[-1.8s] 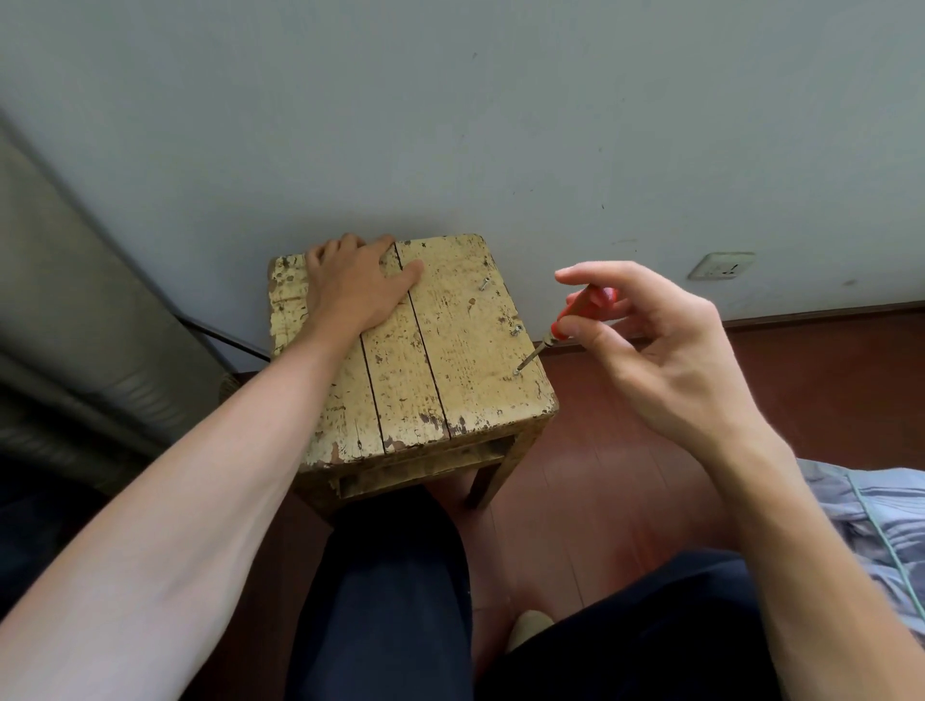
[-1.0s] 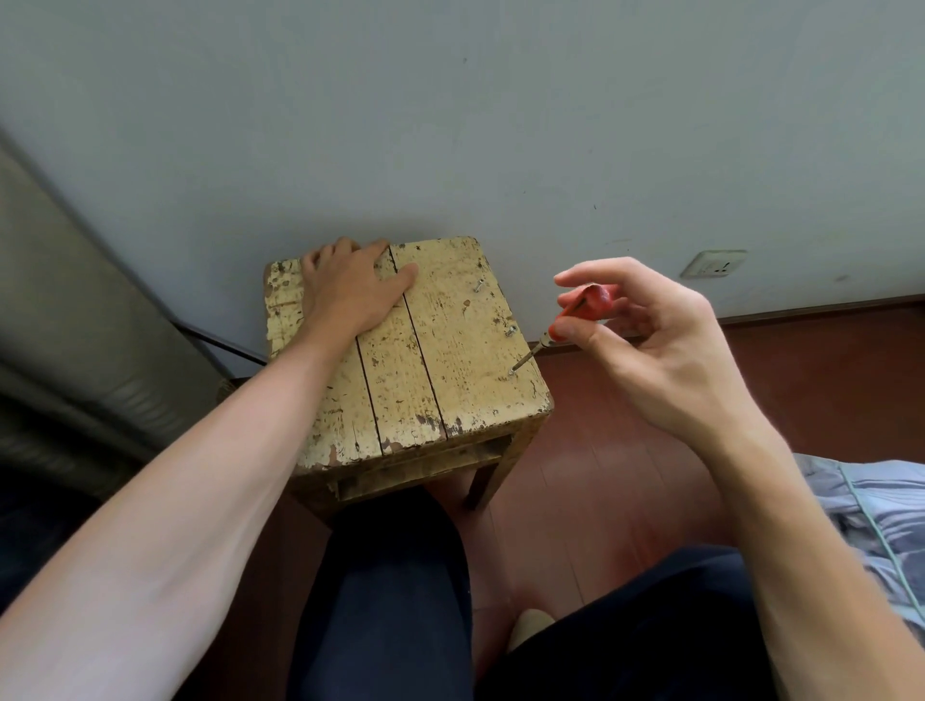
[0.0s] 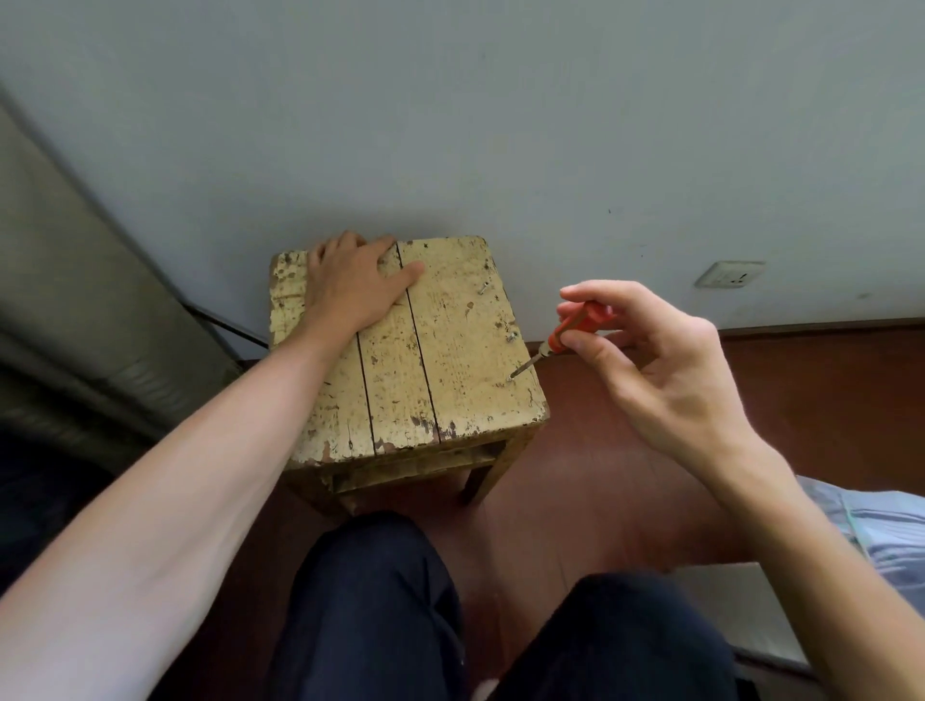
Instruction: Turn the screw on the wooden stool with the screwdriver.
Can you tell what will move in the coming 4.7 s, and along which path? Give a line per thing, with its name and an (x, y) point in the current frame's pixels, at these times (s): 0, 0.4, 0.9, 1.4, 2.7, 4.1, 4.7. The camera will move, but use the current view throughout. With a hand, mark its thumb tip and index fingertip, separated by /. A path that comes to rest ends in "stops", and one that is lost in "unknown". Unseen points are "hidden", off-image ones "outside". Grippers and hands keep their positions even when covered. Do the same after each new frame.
left hand: (421, 262)/(391, 237) (413, 268)/(380, 244) (408, 268)/(370, 246) stops
right hand: (570, 337)/(567, 295) (578, 339)/(582, 300) (580, 338)/(575, 286) (566, 316)/(582, 279) (571, 326)/(567, 283) (577, 339)/(563, 281) (576, 332)/(572, 286)

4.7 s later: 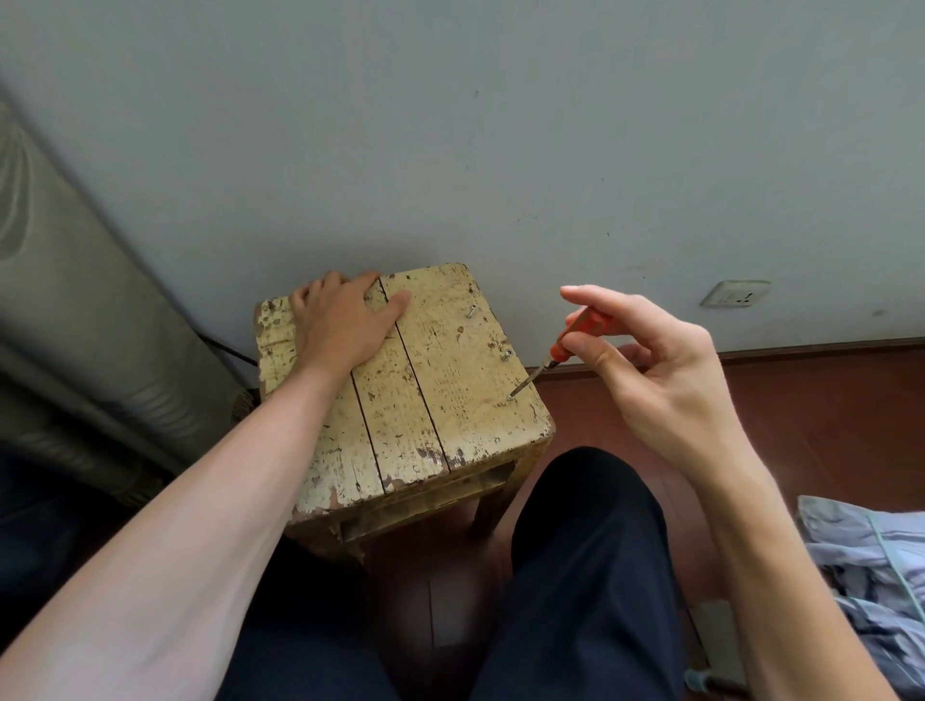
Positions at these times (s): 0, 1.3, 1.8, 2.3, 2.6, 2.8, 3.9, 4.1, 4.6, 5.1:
right hand: (571, 340)/(564, 294) (557, 346)/(555, 308) (562, 357)/(553, 291) (547, 342)/(560, 305) (563, 343)/(547, 284) (559, 344)/(547, 297) (553, 336)/(568, 305) (558, 346)/(554, 299) (550, 342)/(562, 300) (558, 351)/(537, 320)

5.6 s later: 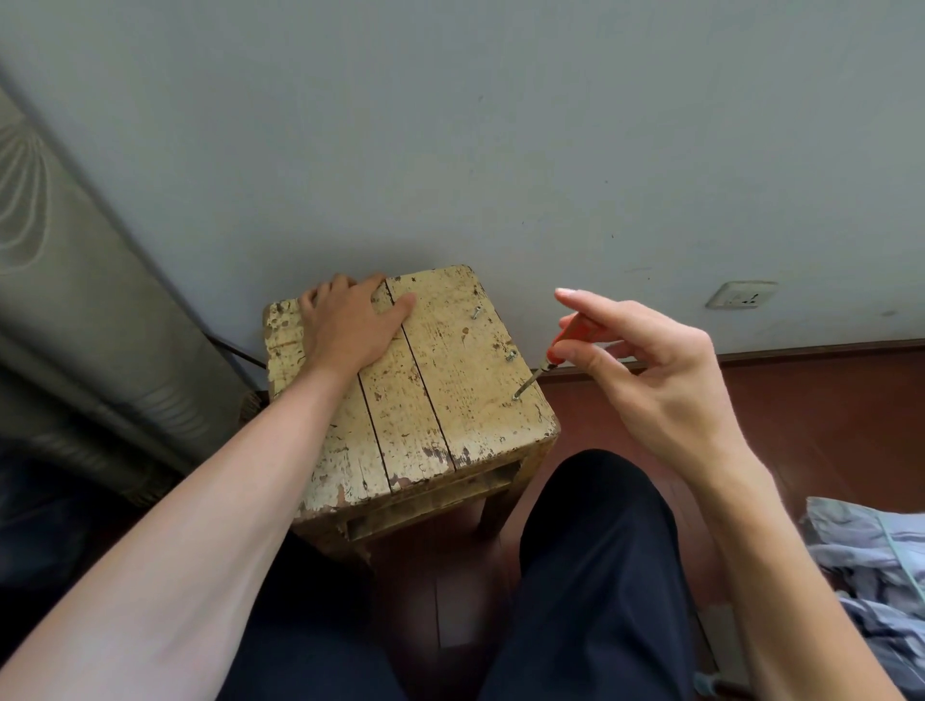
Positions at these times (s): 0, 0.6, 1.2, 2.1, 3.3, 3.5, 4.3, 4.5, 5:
right hand: (564, 346)/(562, 291) (553, 342)/(552, 299) (560, 348)/(549, 311) (562, 347)/(566, 312) (570, 354)/(552, 294) (563, 351)/(552, 310) (572, 350)/(562, 309) stops

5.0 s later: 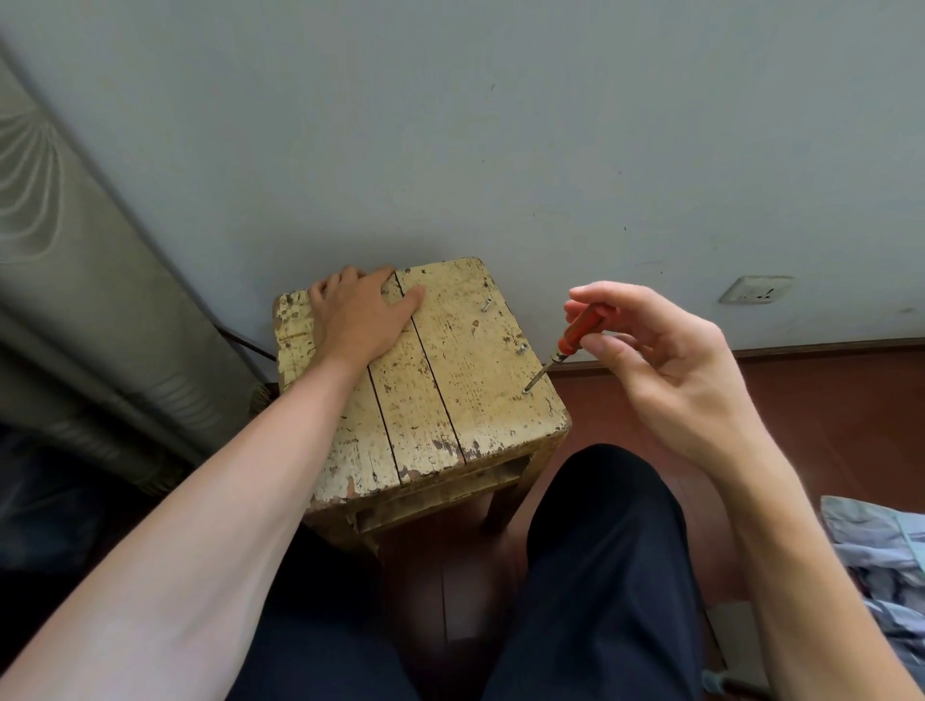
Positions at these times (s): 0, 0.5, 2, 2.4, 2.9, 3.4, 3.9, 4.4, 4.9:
right hand: (591, 341)/(574, 297) (590, 335)/(585, 283) (580, 348)/(573, 291) (565, 346)/(583, 310) (591, 349)/(581, 293) (567, 334)/(580, 294) (572, 344)/(575, 301) (580, 345)/(569, 284) (563, 339)/(582, 299)

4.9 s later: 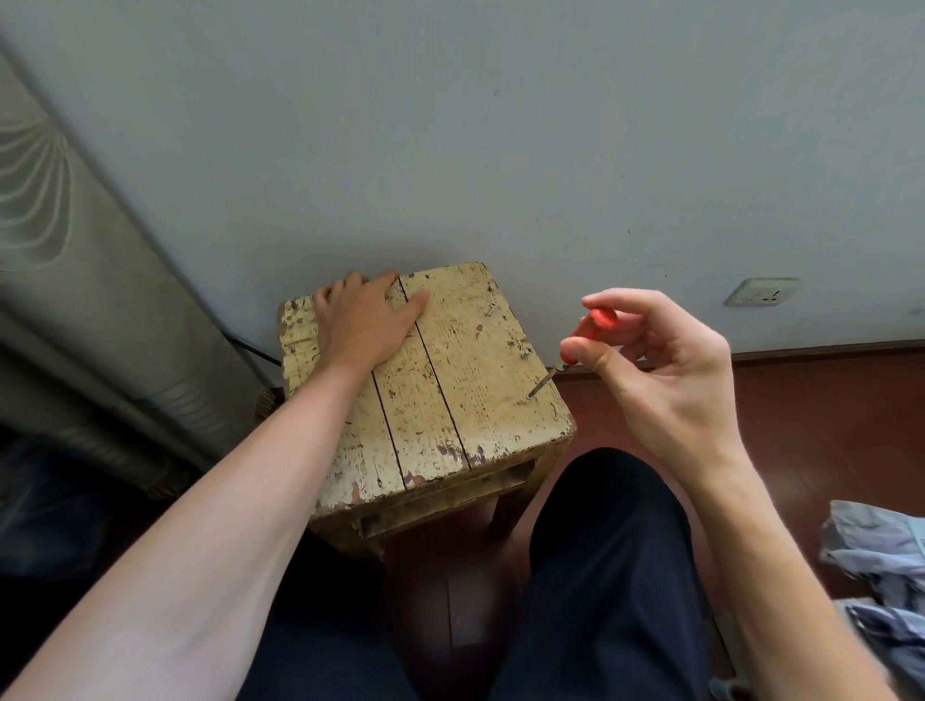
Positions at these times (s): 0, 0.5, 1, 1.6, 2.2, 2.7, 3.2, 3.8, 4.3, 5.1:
red-handled screwdriver: (572, 348) (568, 354) (567, 349) (569, 345) (575, 357) (582, 370) (621, 328) (607, 330) (603, 331) (586, 341)
left hand: (426, 290)/(393, 273) (426, 290)/(393, 273) (427, 291)/(394, 273) (427, 291)/(394, 272) (442, 300)/(410, 280) (437, 309)/(404, 289) stops
right hand: (567, 344)/(586, 304) (580, 356)/(573, 309) (569, 350)/(568, 296) (556, 344)/(581, 306) (571, 350)/(577, 313) (577, 356)/(574, 323) (642, 297)/(645, 291) (630, 299)/(628, 295) (620, 303)/(621, 298) (593, 324)/(591, 311)

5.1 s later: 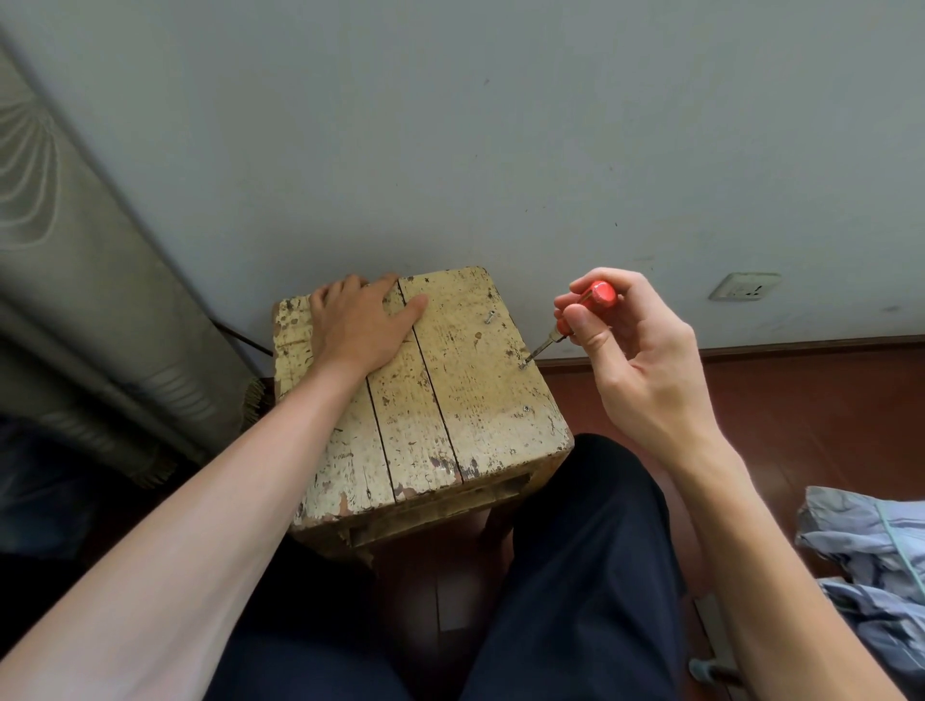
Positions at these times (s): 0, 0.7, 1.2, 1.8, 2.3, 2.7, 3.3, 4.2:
red-handled screwdriver: (569, 321) (574, 305) stops
right hand: (576, 304)/(575, 293) (587, 293)/(579, 247) (571, 291)/(572, 260) (584, 304)/(571, 251) (578, 309)/(569, 245) (582, 310)/(573, 254) (583, 310)/(568, 252) (592, 313)/(579, 251)

